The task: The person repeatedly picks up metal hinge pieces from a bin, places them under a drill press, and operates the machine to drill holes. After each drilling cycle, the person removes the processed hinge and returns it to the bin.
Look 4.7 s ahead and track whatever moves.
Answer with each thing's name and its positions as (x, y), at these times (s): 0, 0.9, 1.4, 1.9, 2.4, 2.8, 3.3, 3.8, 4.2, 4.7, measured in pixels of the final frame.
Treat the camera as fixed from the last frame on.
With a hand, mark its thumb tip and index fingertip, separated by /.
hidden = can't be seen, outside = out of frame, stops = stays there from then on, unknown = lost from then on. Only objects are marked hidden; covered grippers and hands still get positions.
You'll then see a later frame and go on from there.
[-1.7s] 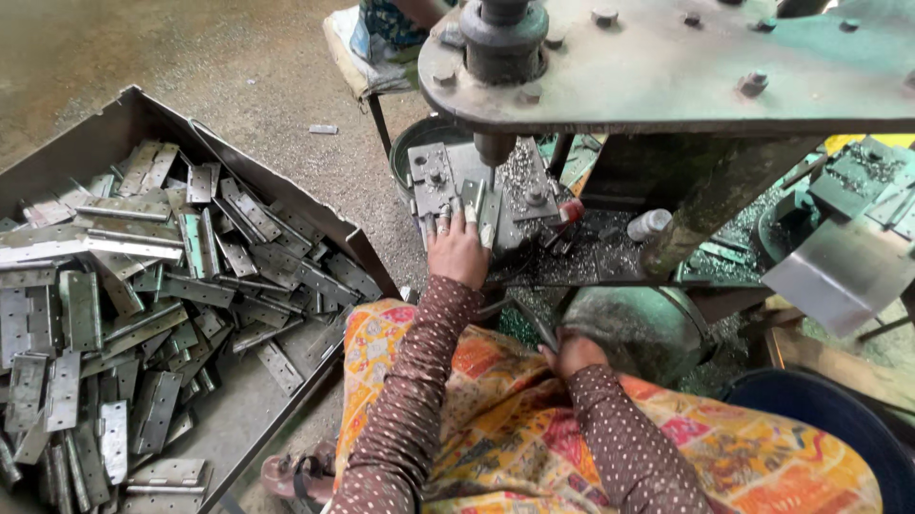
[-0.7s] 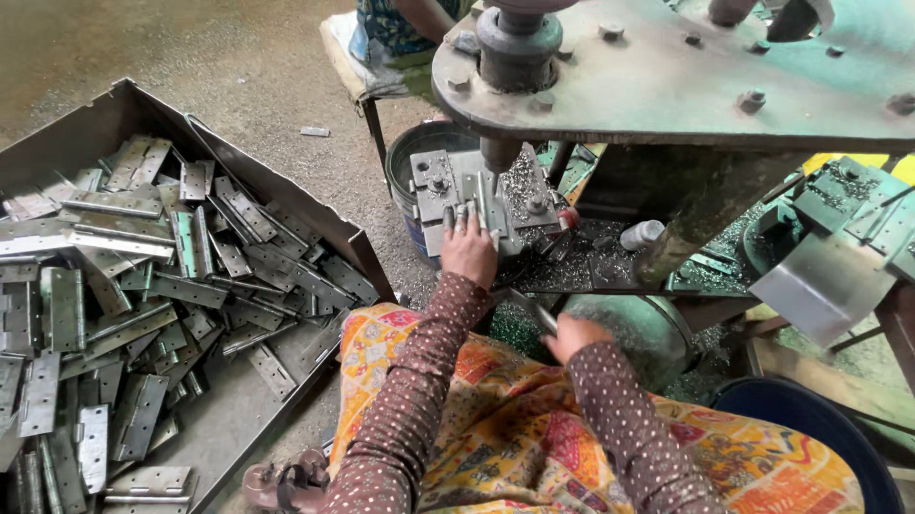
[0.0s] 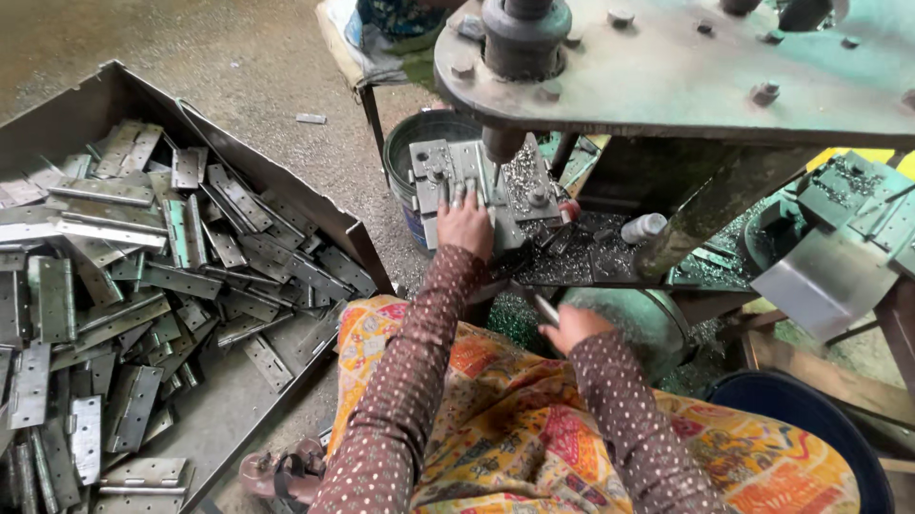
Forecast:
drill press lever handle: (539, 304) (534, 311) (565, 310) (560, 288) (557, 297) (542, 302) stops
steel hinge: (479, 171) (471, 150) (480, 145) stops
steel hinge: hidden hidden hidden (173, 368) (193, 356) (318, 279) (496, 211) (490, 194) (494, 198) (488, 186)
left hand: (480, 217)/(475, 214) (478, 195)/(472, 198) (404, 252)/(391, 234) (196, 379)/(150, 375) (213, 390)/(199, 384) (311, 294)/(298, 272) (498, 250)/(487, 221) (509, 217)/(485, 206) (503, 227)/(486, 210) (495, 222)/(483, 213)
right hand: (544, 331)/(562, 326) (540, 335)/(556, 330) (559, 328)/(584, 323) (565, 319)/(589, 317) (556, 320)/(579, 320) (545, 325)/(566, 322) stops

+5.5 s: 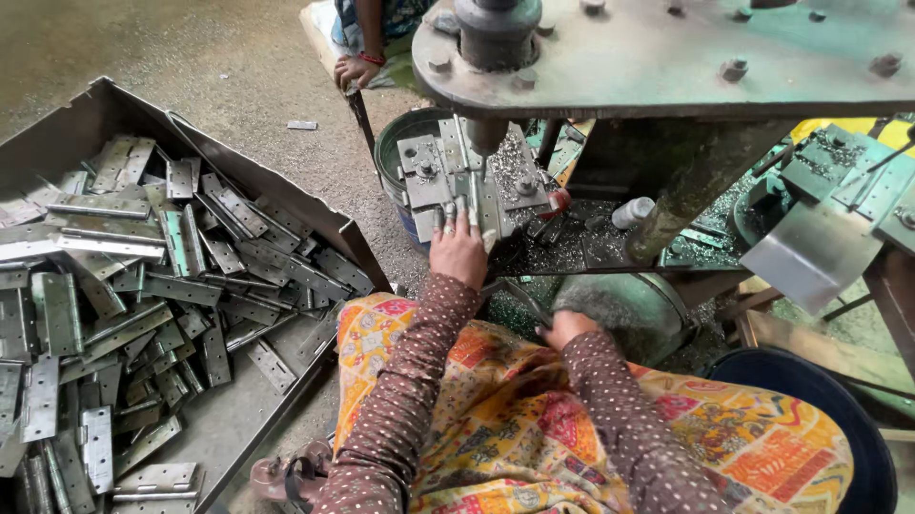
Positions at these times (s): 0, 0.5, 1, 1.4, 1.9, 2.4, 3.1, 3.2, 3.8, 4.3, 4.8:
steel hinge: (475, 200) (468, 177) (464, 179) (466, 189) (467, 161) (461, 150) (466, 156) (467, 157) (507, 237) (442, 180) (466, 210)
left hand: (481, 230)/(468, 208) (474, 212)/(466, 206) (473, 213)/(464, 216) (478, 221)/(470, 219) (475, 208)/(469, 202) (471, 210)/(467, 191) (470, 198)/(463, 171) (472, 197)/(464, 186) (492, 239)/(488, 234) (449, 182)/(435, 175) (480, 236)/(447, 218)
right hand: (537, 328)/(552, 325) (533, 331)/(550, 326) (532, 328)/(545, 319) (532, 330)/(546, 322) (538, 339)/(551, 329) (538, 324)/(554, 319) (552, 301)/(563, 294) (552, 298)/(562, 290) (550, 292)/(560, 283) stops

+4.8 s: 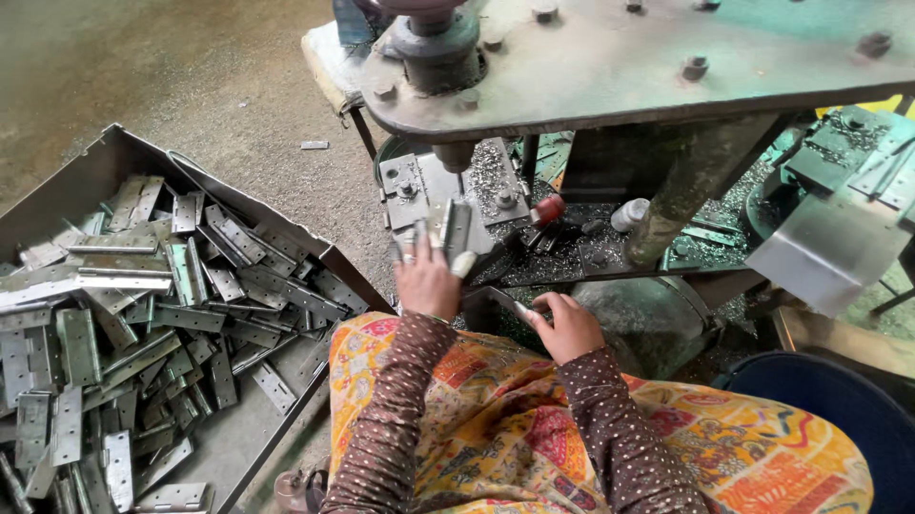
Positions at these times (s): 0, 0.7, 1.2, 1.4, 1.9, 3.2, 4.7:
drill press lever handle: (516, 308) (525, 322) (525, 331) (524, 325) (529, 336) (529, 305) (546, 299)
steel hinge: (448, 228) (451, 214) (447, 216) (446, 210) (444, 204) (439, 173) (446, 166)
left hand: (463, 253)/(429, 237) (470, 254)/(456, 239) (468, 249)/(456, 236) (462, 250)/(454, 235) (457, 233)/(452, 221) (456, 219)/(453, 219) (274, 410)/(257, 387)
right hand: (533, 312)/(540, 302) (529, 343)/(550, 337) (531, 349)/(546, 341) (531, 347)/(544, 335) (533, 352)/(549, 349) (534, 331)/(555, 325) (548, 321)/(572, 313)

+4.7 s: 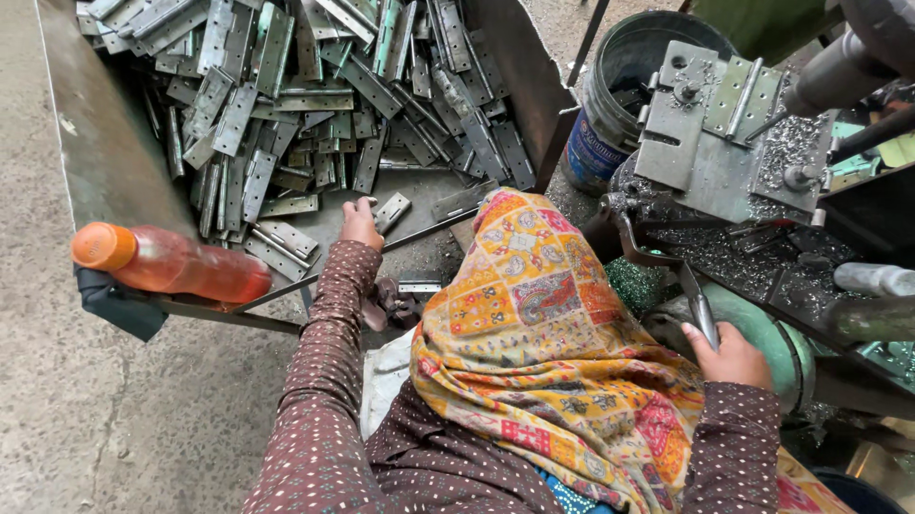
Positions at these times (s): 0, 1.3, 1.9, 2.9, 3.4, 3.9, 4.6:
drill press lever handle: (698, 304) (682, 315) (685, 317) (657, 318) (658, 326) (677, 301) (683, 307)
steel hinge with rust patch: (387, 214) (420, 209) (754, 184) (736, 178) (729, 155) (736, 137) (743, 124)
left hand: (370, 234)/(366, 205) (388, 224)/(397, 209) (674, 197)/(681, 163) (677, 213)/(675, 190) (684, 190)/(683, 169) (678, 192)/(675, 181) (683, 177)/(674, 173)
right hand: (688, 327)/(711, 333) (672, 333)/(696, 342) (676, 334)/(701, 344) (649, 343)/(665, 339) (651, 341)/(671, 341) (668, 337)/(687, 342) (669, 335)/(689, 342)

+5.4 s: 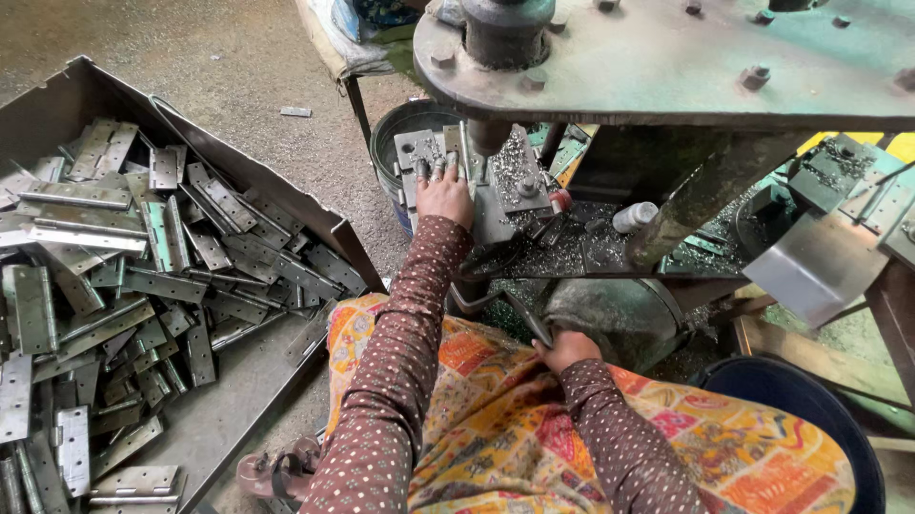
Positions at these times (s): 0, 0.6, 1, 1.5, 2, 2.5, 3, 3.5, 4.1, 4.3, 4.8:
drill press lever handle: (533, 323) (540, 301) (545, 303) (544, 299) (538, 298) (533, 315) (532, 289) (532, 307) (531, 315) (537, 296) (529, 303)
steel hinge with rust patch: (463, 151) (473, 186) (511, 250) (451, 169) (476, 207) (479, 199) (469, 177) (469, 184) (467, 160) (467, 159) (458, 146)
left hand: (465, 186)/(461, 180) (497, 231)/(477, 234) (514, 256)/(500, 243) (466, 178)/(454, 171) (487, 244)/(470, 214) (487, 236)/(471, 213) (475, 212)/(468, 201) (482, 208)/(469, 194) (478, 215)/(472, 208) (473, 213)/(469, 209) (469, 192)/(463, 190)
right hand: (535, 338)/(549, 331) (552, 296)/(567, 287) (566, 284)/(581, 272) (560, 285)/(572, 277) (551, 290)/(568, 281) (532, 338)/(550, 322) (540, 319)/(555, 313) (531, 333)/(553, 324) (534, 336)/(549, 321) (537, 322)/(559, 321) (533, 328)/(549, 319)

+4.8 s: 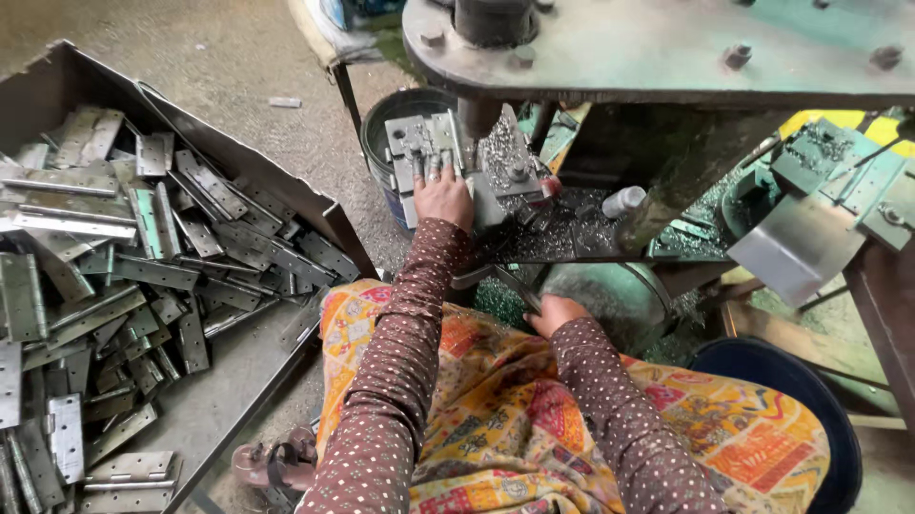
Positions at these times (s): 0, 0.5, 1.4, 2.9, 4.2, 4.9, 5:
drill press lever handle: (525, 293) (530, 299) (550, 279) (536, 297) (533, 306) (527, 306) (527, 316)
steel hinge: (192, 341) (192, 341) (220, 320) (449, 180) (480, 189) (466, 179) (467, 186)
left hand: (465, 184)/(459, 183) (462, 183)/(458, 180) (249, 333)/(215, 324) (436, 218)/(428, 194) (486, 230)/(474, 212) (470, 212)/(462, 201) (471, 209)/(463, 189)
right hand: (528, 317)/(545, 308) (530, 322)/(543, 312) (550, 304)/(573, 297) (538, 317)/(558, 311) (536, 325)/(553, 318) (534, 329)/(545, 315) (533, 333)/(545, 327)

